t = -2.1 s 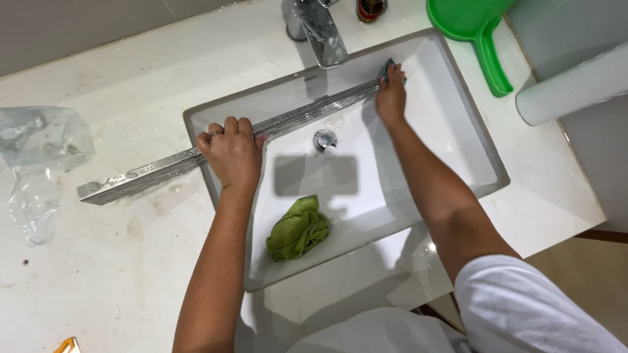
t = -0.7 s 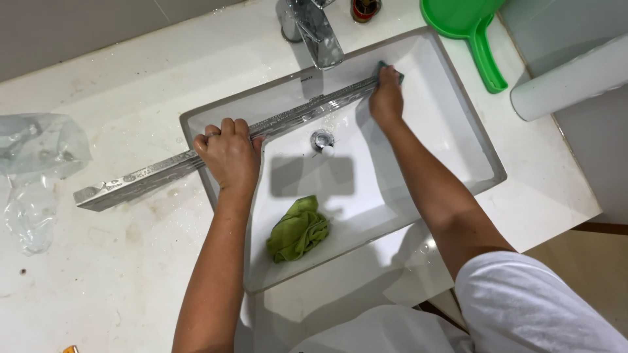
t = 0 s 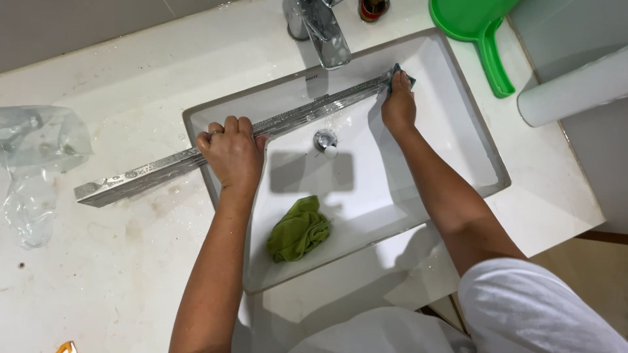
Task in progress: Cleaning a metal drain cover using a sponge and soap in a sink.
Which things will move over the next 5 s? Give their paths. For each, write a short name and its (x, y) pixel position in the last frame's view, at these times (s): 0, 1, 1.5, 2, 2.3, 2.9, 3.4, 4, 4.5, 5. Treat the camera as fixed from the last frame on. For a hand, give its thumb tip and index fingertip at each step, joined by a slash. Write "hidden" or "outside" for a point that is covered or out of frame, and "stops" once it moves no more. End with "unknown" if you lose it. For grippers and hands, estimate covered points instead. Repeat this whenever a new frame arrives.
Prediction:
dark green scouring sponge: (402, 76) (398, 73) (393, 83) (399, 72) (402, 70) (387, 73) (393, 74) (357, 86) (316, 99) (298, 113)
left hand: (263, 141)/(246, 134) (266, 142)/(249, 135) (265, 144)/(247, 136) (263, 142)/(244, 132) (263, 142)/(245, 134) (263, 142)/(244, 135) (262, 143)/(244, 135) (263, 142)/(244, 132) (139, 187)/(63, 162) (124, 189)/(108, 180)
right hand: (392, 91)/(398, 72) (408, 91)/(394, 72) (389, 94)/(383, 75) (392, 89)/(388, 69) (392, 89)/(389, 68) (381, 93)/(380, 72) (389, 88)/(390, 68) (343, 111)/(340, 87) (304, 125)/(294, 100) (281, 132)/(274, 108)

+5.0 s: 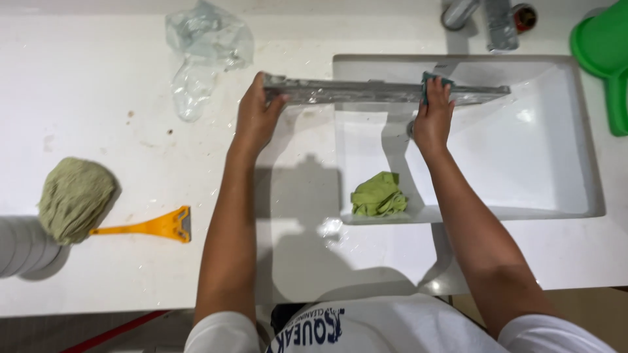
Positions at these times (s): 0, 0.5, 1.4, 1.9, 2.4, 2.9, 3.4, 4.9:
long slotted metal drain cover: (388, 93) (399, 94) (376, 90) (375, 94) (354, 95) (365, 96) (364, 96) (372, 95)
dark green scouring sponge: (435, 83) (379, 80) (409, 76) (456, 80) (484, 109) (420, 96) (369, 89) (313, 88)
left hand: (287, 97)/(277, 86) (287, 95)/(277, 88) (289, 95)/(278, 86) (278, 78)/(273, 82) (272, 75)/(258, 54) (243, 81)/(255, 57) (247, 79)/(255, 57) (236, 80)/(258, 52)
right hand: (414, 95)/(411, 75) (370, 105)/(360, 77) (418, 97)/(413, 74) (455, 104)/(455, 80) (481, 112)/(480, 104) (423, 106)/(414, 96) (367, 94)/(360, 89) (312, 93)/(303, 83)

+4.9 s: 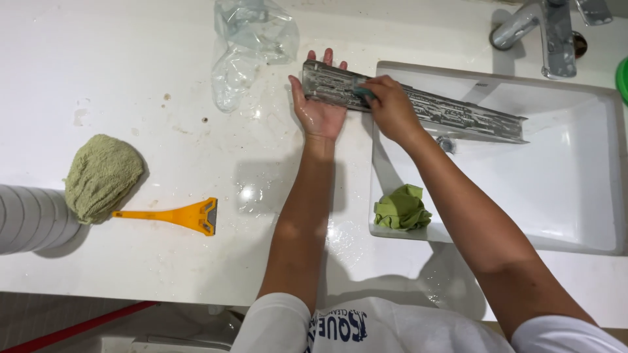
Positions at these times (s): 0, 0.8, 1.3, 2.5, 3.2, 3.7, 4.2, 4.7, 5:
long slotted metal drain cover: (417, 106) (421, 107) (420, 108) (411, 111) (423, 116) (423, 119) (416, 122) (450, 122) (413, 114)
dark green scouring sponge: (363, 93) (338, 92) (328, 93) (423, 108) (443, 122) (465, 128) (485, 136) (485, 141) (477, 131)
left hand: (288, 76)/(313, 50) (292, 76)/(319, 51) (297, 75)/(323, 54) (302, 87)/(313, 68) (298, 94)/(314, 77) (295, 100)/(313, 82) (292, 100)/(311, 80) (452, 136)/(448, 87) (458, 146)/(464, 100)
right hand: (361, 98)/(353, 86) (341, 103)/(326, 91) (324, 97)/(321, 87) (404, 119)/(409, 119) (419, 126)/(420, 124) (439, 130)/(443, 136) (461, 137)/(463, 143) (460, 145)/(460, 140) (467, 139)/(466, 133)

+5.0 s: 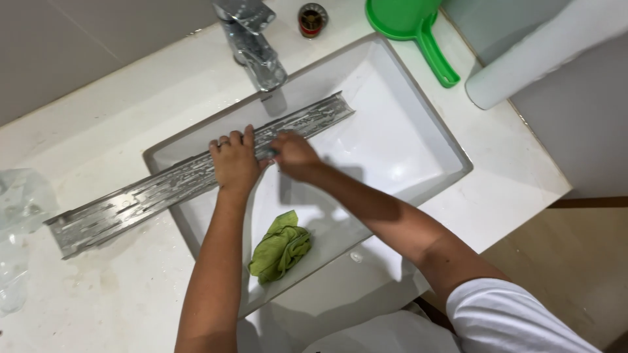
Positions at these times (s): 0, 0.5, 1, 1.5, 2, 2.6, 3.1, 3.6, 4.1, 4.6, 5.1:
long slotted metal drain cover: (210, 170) (210, 172) (211, 171) (211, 171) (213, 174) (216, 169) (211, 180) (204, 182) (166, 200) (132, 229) (133, 235)
dark green scouring sponge: (272, 152) (280, 152) (266, 143) (303, 124) (338, 113) (317, 174) (317, 174) (317, 174) (317, 174) (312, 155) (285, 123)
chrome faucet lever: (247, 12) (247, 12) (247, 12) (247, 12) (247, 12) (233, 23) (86, 108) stops
left hand: (274, 168)/(247, 127) (279, 165)/(245, 133) (276, 165)/(241, 139) (279, 164)/(242, 141) (281, 165)/(243, 140) (278, 153)/(261, 131) (296, 86)/(301, 93) (259, 147)/(239, 147) (232, 149)/(213, 165) (197, 174)/(177, 194) (198, 177)/(181, 203)
right hand: (285, 151)/(284, 145) (296, 153)/(292, 149) (280, 145)/(272, 136) (311, 128)/(300, 121) (335, 116)/(330, 113) outside/(258, 6) (304, 103)/(301, 106) (253, 112)/(254, 123) (338, 90)/(333, 92) (325, 152)/(326, 131) (305, 105)/(304, 105)

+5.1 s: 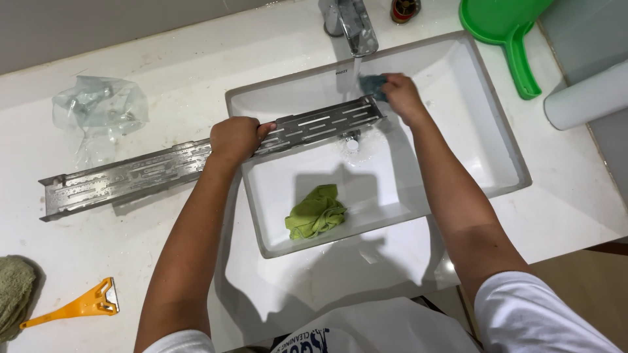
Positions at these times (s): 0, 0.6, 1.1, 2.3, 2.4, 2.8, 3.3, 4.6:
long slotted metal drain cover: (212, 157) (214, 156) (222, 147) (370, 62) (373, 61) (417, 54) outside (522, 3)
dark green scouring sponge: (373, 86) (363, 92) (365, 94) (413, 114) stops
left hand: (275, 123)/(254, 143) (278, 122)/(256, 143) (286, 118)/(264, 134) (377, 52)/(362, 56) (378, 54)/(366, 57) (353, 65)/(335, 76) (370, 68)/(360, 70) outside
right hand: (384, 85)/(382, 85) (376, 90)/(369, 88) (385, 93)/(380, 88) (490, 20)/(476, 7) (495, 19)/(481, 7) (566, 1)/outside unknown

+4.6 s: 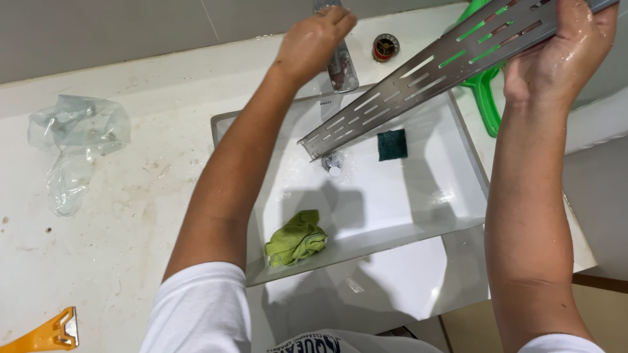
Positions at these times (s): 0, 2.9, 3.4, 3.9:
long slotted metal drain cover: (466, 54) (457, 59) (481, 83) hidden
left hand: (331, 33)/(348, 15) (346, 106)/(332, 121) (324, 124)/(317, 121) (370, 35)/(371, 6)
right hand: outside (607, 0)/outside unknown

